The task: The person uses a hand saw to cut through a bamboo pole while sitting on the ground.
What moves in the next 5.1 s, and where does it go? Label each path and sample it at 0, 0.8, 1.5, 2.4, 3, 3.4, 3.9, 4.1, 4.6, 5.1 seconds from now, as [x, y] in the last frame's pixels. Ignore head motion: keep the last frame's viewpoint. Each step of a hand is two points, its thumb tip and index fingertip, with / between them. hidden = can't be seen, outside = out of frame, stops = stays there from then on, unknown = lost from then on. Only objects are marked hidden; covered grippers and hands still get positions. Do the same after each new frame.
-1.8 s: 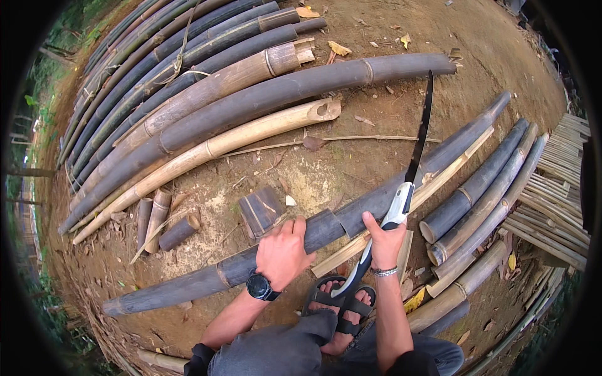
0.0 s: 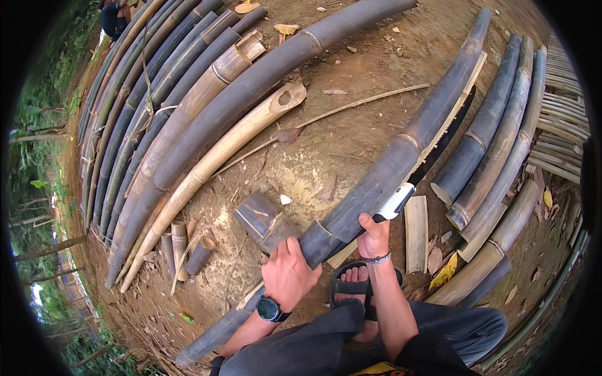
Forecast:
hand saw with white and black handle: [403, 194] [488, 181] [414, 194] stops
long dark gray bamboo pole: [331, 235] [328, 215] [329, 219] [327, 216] [329, 226] [329, 227] [313, 218] [310, 219] [319, 213] [319, 206]
left hand: [317, 263]/[296, 248] [307, 250]/[287, 236] [310, 252]/[289, 236] [307, 255]/[287, 237] [313, 263]/[295, 243] [313, 264]/[296, 243] [302, 251]/[283, 233] [301, 250]/[282, 234] [314, 238]/[295, 212] [310, 232]/[292, 210]
right hand: [361, 216]/[372, 188] [465, 198]/[474, 195] [411, 214]/[422, 203] [365, 168]/[354, 167] [364, 174]/[363, 171] [364, 173]/[363, 172] [355, 159]/[354, 161] [354, 160]/[353, 162] [352, 163]/[351, 165] [349, 160]/[352, 162]

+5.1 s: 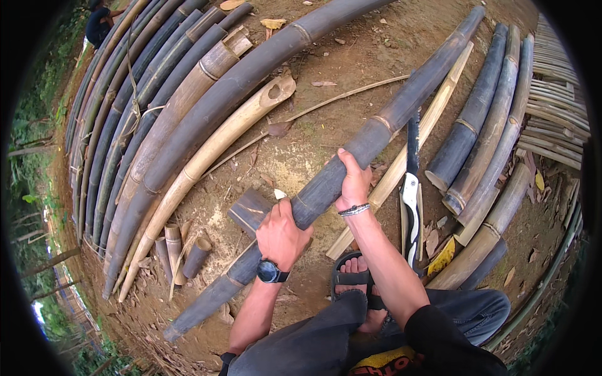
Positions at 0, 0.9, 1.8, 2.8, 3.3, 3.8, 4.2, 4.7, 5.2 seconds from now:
hand saw with white and black handle: [411, 181] [411, 186] [418, 158] [380, 224] [344, 218] [343, 218] [343, 222] stops
long dark gray bamboo pole: [315, 197] [316, 186] [317, 176] [313, 194] [308, 202] stops
left hand: [307, 224]/[288, 203] [308, 220]/[286, 195] [307, 213]/[278, 183] [307, 222]/[281, 207] [307, 227]/[283, 211] stops
right hand: [343, 149]/[345, 152] [394, 210]/[415, 199] [408, 186]/[416, 187] [387, 260]/[399, 243] [361, 244]/[372, 229] [361, 245]/[372, 230] [361, 248]/[373, 233] [366, 253]/[378, 240] [365, 253]/[377, 238]

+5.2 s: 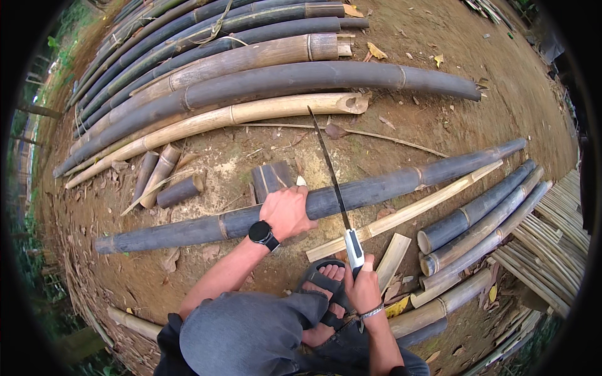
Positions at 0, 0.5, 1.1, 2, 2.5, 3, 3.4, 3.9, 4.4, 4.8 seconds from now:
hand saw with white and black handle: [351, 236] [355, 246] [353, 233] [354, 241] [352, 231] [356, 241] [352, 229] [356, 240] [354, 240] [358, 253]

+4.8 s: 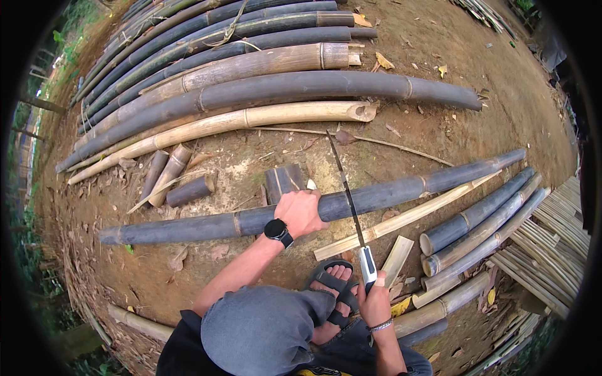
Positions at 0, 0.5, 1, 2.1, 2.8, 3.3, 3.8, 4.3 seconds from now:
hand saw with white and black handle: [365, 253] [360, 234] [362, 239] [359, 247] [359, 235] [360, 248] [357, 237] [360, 236]
right hand: [359, 275]/[373, 270] [356, 269]/[370, 261] [356, 267]/[370, 261] [354, 272]/[369, 265] [354, 266]/[370, 256] [354, 268]/[368, 266] [353, 266]/[368, 260] [356, 264]/[367, 259]

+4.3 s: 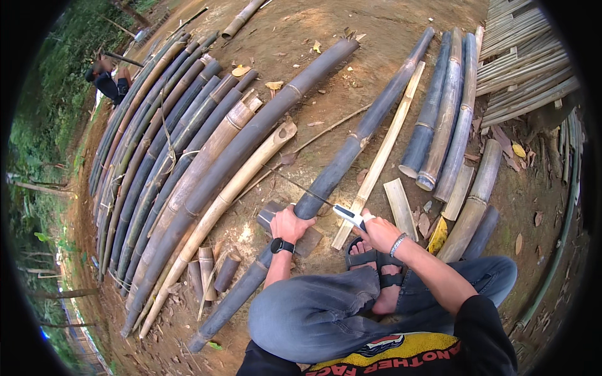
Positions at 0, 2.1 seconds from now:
hand saw with white and black handle: [340, 211] [398, 164]
long dark gray bamboo pole: [308, 207] [259, 223]
left hand: [313, 222]/[295, 215] [244, 254]/[236, 253]
right hand: [360, 231]/[368, 221] [429, 220]/[439, 201]

